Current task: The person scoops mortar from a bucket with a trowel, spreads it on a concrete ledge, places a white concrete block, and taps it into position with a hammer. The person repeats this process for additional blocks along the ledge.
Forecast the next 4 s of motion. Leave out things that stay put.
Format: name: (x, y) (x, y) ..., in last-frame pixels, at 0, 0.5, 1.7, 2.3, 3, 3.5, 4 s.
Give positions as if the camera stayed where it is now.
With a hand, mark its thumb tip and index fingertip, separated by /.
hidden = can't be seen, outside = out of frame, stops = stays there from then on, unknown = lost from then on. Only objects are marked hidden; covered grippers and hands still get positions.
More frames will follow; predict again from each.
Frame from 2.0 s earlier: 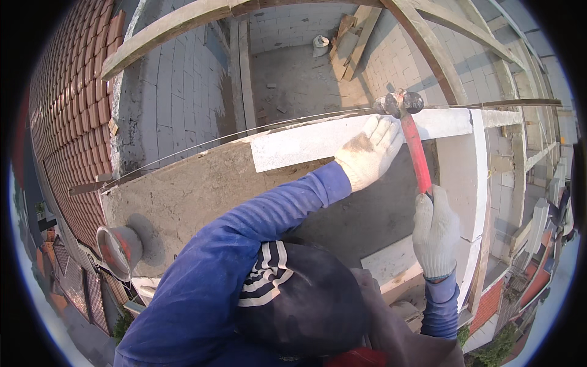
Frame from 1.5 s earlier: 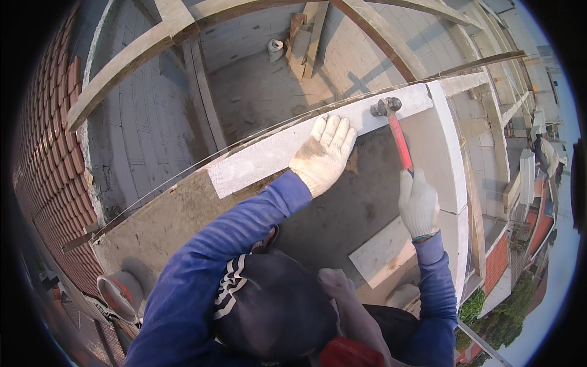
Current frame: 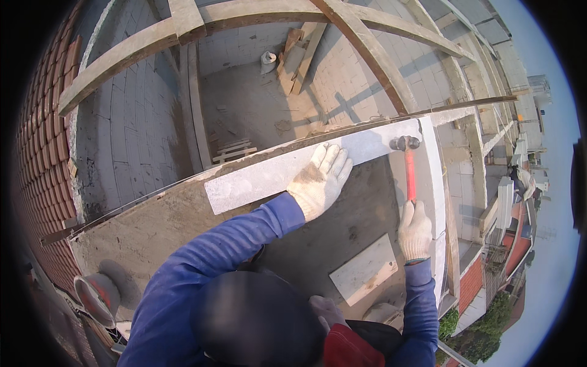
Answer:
red-handled hammer: (410, 172) (418, 179) (346, 286) (340, 299) stops
deep grey mortar bucket: hidden hidden outside outside outside (406, 287) (397, 278)
left hand: (334, 182)/(346, 159) (343, 188)/(353, 166) (312, 164)/(333, 145) (305, 133)/(318, 118) (320, 156)/(334, 138) (308, 150)/(338, 145) (300, 147)/(328, 138)
right hand: (408, 204)/(412, 204) (415, 208)/(413, 215) (335, 301)/(339, 303) (367, 366)/(369, 366) outside (406, 308)/(402, 306) (411, 330)/(413, 329)

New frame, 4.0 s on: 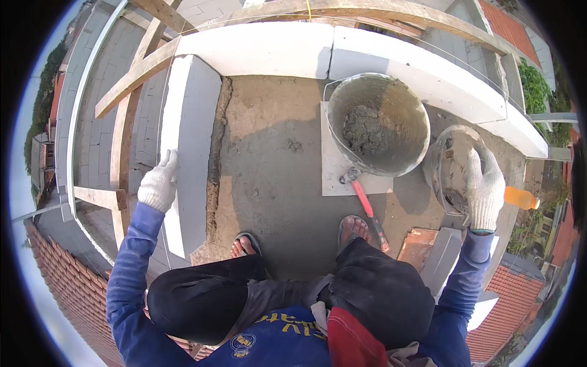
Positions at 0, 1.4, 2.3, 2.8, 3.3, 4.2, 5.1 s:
wooden-handled trowel: (461, 207) (485, 198) (429, 247) (440, 217) (433, 240) (224, 134) (224, 123)
left hand: (169, 180)/(172, 152) (156, 185)/(159, 152) (158, 186)/(162, 151) (159, 186)/(164, 149) (164, 191)/(164, 157) (186, 175)/(175, 155) (186, 177)/(175, 155)
right hand: (471, 154)/(479, 147) (470, 209)/(467, 201) (433, 260)/(420, 266) (420, 221)/(430, 223) (413, 258)/(420, 253) (231, 131)/(231, 141) (229, 124)/(226, 136)

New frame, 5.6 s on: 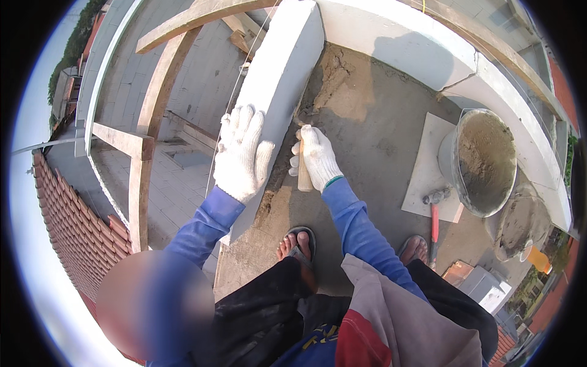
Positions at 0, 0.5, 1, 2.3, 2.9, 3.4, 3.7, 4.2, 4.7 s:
wooden-handled trowel: (305, 124) (344, 113) (360, 111) (455, 172) (383, 147) (300, 155) (289, 207) (272, 210) (272, 234)
right hand: (306, 126)/(299, 137) (344, 131)/(344, 136) (359, 135)/(368, 130) (449, 194)/(440, 190) (386, 161)/(381, 165) (299, 153)/(292, 168) (295, 208)/(284, 218) (279, 209)/(271, 216) (275, 233)/(270, 239)

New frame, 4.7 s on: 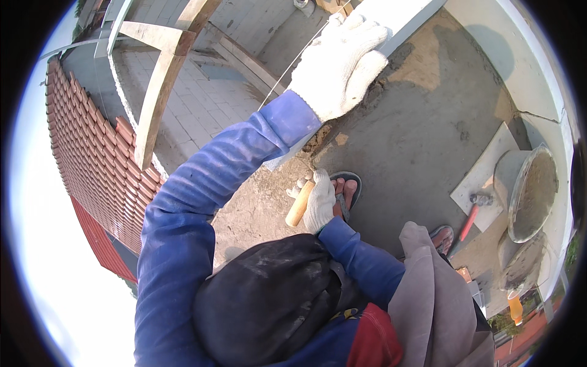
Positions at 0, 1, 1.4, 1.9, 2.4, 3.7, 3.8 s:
wooden-handled trowel: (311, 170) (354, 139) (437, 169) (345, 175) (359, 192) (318, 171) (323, 173)
left hand: (377, 63)/(381, 37) (379, 62)/(383, 36) (180, 108)/(206, 77) (238, 189)/(260, 182) (274, 219)/(254, 213) stops
right hand: (314, 169)/(307, 174) (361, 133)/(351, 141) (441, 175)/(438, 173) (359, 171)/(368, 182) (376, 189)/(387, 203) (334, 198)/(344, 190) (342, 198)/(353, 191)

